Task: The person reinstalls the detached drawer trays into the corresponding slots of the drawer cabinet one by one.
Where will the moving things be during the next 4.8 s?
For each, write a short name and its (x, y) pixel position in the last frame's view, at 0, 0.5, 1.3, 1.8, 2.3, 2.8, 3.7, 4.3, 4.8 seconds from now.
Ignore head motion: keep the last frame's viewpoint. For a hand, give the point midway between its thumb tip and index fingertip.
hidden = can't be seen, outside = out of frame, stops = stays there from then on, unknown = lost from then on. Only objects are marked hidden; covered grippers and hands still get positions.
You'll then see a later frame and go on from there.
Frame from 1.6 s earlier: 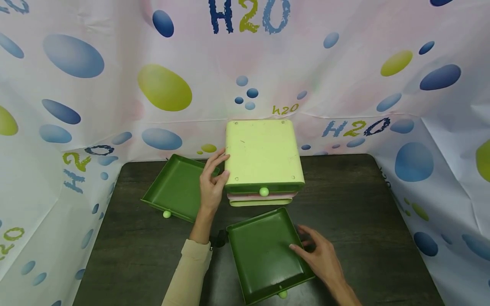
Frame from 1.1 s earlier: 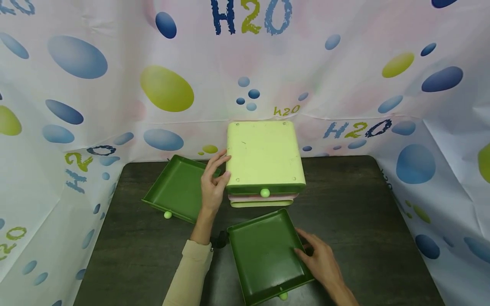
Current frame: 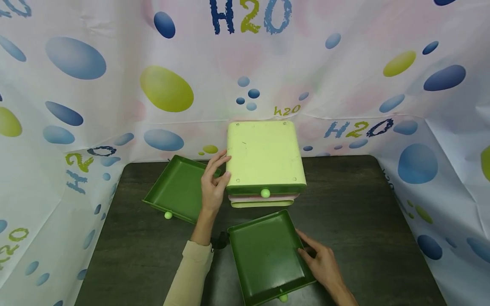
dark green drawer tray with knob: (270, 258) (270, 257) (271, 253) (271, 248) (271, 246) (272, 241) (270, 237) (270, 234) (269, 231)
right hand: (297, 241) (298, 242) (300, 240) (302, 237) (303, 235) (304, 233) (303, 230) (304, 227) (303, 223)

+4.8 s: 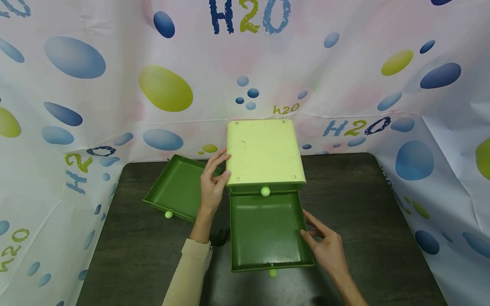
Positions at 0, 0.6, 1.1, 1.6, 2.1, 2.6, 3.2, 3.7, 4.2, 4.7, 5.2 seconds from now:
dark green drawer tray with knob: (269, 229) (268, 226) (268, 222) (268, 220) (267, 218) (267, 217) (266, 215) stops
right hand: (302, 221) (300, 218) (299, 215) (299, 213) (299, 210) (298, 208) (298, 205) stops

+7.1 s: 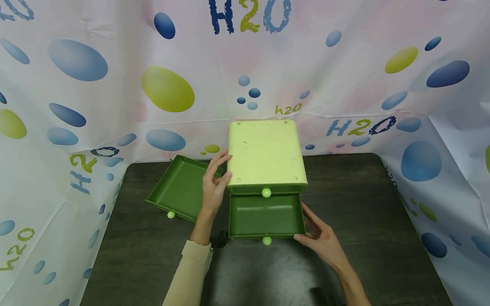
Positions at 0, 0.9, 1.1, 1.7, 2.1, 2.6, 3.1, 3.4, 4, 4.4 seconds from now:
dark green drawer tray with knob: (266, 213) (266, 210) (266, 209) (266, 209) (267, 207) (266, 206) (267, 205) (266, 204) stops
right hand: (297, 219) (297, 213) (297, 212) (296, 213) (295, 209) (294, 208) (294, 204) (293, 204) (291, 200) (290, 198)

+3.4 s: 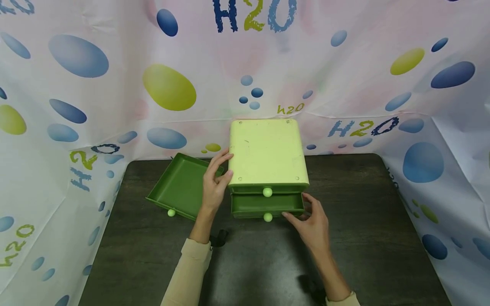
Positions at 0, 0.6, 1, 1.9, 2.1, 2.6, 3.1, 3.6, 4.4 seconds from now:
right hand: (294, 205) (292, 201) (291, 198) (288, 195) (288, 194) (286, 194) (286, 194) (286, 193) (291, 191)

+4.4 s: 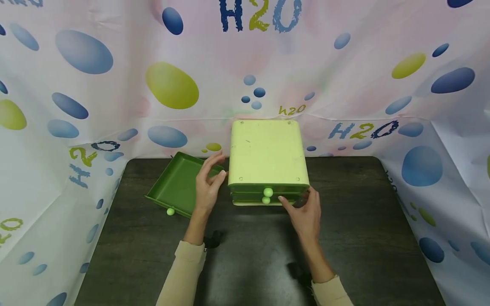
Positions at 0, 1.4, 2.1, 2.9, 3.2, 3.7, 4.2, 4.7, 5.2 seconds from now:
left hand: (223, 164) (211, 175) (201, 182) (193, 184) (189, 186) (180, 190) (173, 193) (173, 200) (177, 205)
right hand: (291, 192) (304, 184) (306, 179) (304, 171) (303, 171) (299, 171) stops

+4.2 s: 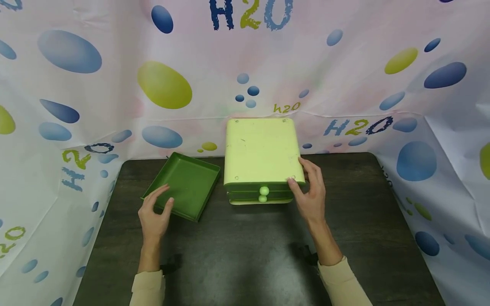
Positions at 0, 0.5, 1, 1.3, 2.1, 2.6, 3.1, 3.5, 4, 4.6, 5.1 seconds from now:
dark green drawer tray with knob: (182, 186) (182, 186) (182, 186) (182, 186) (185, 186) (187, 186) (190, 187) (192, 187) (195, 187) (195, 190) (196, 191)
left hand: (169, 193) (169, 201) (173, 206) (175, 211) (174, 211) (176, 212) (180, 213) (183, 212) (187, 212) (189, 215) (191, 218)

